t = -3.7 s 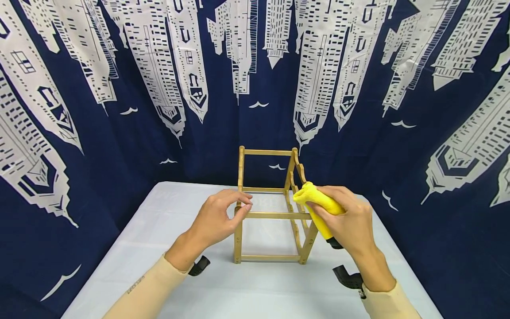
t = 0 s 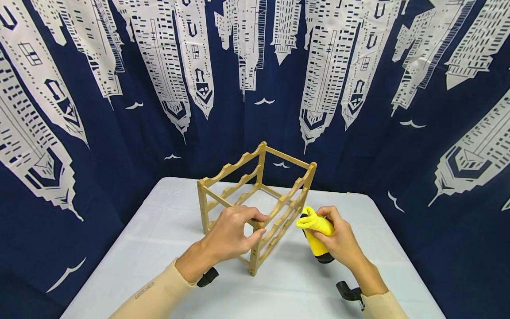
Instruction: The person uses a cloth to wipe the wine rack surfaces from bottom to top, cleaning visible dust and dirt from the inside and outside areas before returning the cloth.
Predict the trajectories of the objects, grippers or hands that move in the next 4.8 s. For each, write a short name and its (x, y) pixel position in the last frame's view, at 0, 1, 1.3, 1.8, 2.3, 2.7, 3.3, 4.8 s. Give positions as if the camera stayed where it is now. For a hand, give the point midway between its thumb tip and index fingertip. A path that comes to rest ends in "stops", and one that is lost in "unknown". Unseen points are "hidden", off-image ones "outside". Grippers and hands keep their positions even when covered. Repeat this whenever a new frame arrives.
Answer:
wooden wine rack: (256, 203) (268, 198) (272, 196) (281, 197) (286, 200) stops
yellow cleaning cloth: (317, 231) (294, 242) (281, 246) (258, 247) (243, 242) (242, 248) (251, 249) (298, 244)
left hand: (272, 227) (250, 212) (246, 205) (242, 202) stops
right hand: (319, 224) (293, 238) (279, 242) (258, 242) (246, 239) (244, 244) (255, 246) (303, 243)

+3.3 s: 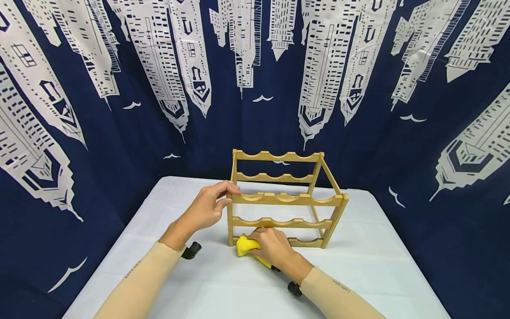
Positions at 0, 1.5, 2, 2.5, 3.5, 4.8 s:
yellow cleaning cloth: (250, 247) (297, 241) (313, 242) (270, 229) (246, 229) (324, 225)
right hand: (254, 244) (302, 241) (318, 238) (274, 225) (253, 227) (331, 223)

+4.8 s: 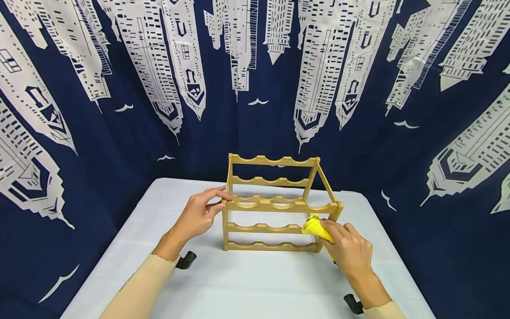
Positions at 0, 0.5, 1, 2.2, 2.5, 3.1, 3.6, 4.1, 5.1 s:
yellow cleaning cloth: (318, 230) (302, 232) (276, 222) (239, 213) (247, 216) (288, 220) (326, 223) (349, 223) (342, 213)
left hand: (233, 203) (233, 202) (231, 204) (224, 205) (230, 210) (231, 210) (230, 210) (230, 208) (222, 207)
right hand: (325, 229) (308, 226) (282, 215) (246, 215) (254, 217) (293, 218) (328, 217) (351, 210) (342, 203)

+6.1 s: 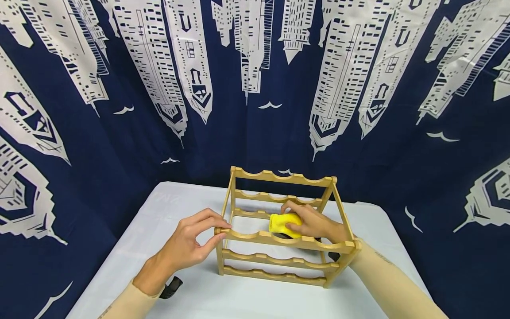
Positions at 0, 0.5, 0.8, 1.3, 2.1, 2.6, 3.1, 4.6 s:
yellow cleaning cloth: (285, 224) (278, 223) (275, 223) (272, 224) (284, 220) (271, 205) (295, 205) (301, 193)
right hand: (289, 219) (283, 218) (276, 222) (274, 224) (287, 222) (276, 208) (299, 207) (305, 195)

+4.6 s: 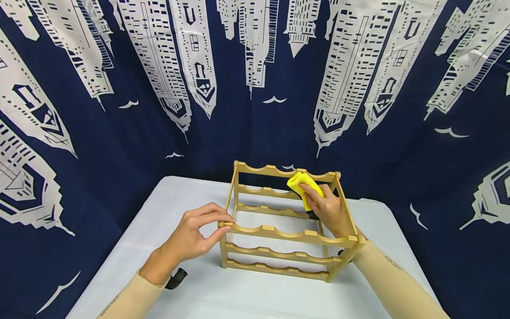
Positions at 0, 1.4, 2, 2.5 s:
yellow cleaning cloth: (305, 189) (364, 263) (349, 267) (346, 277)
right hand: (309, 191) (379, 247) (357, 257) (349, 265)

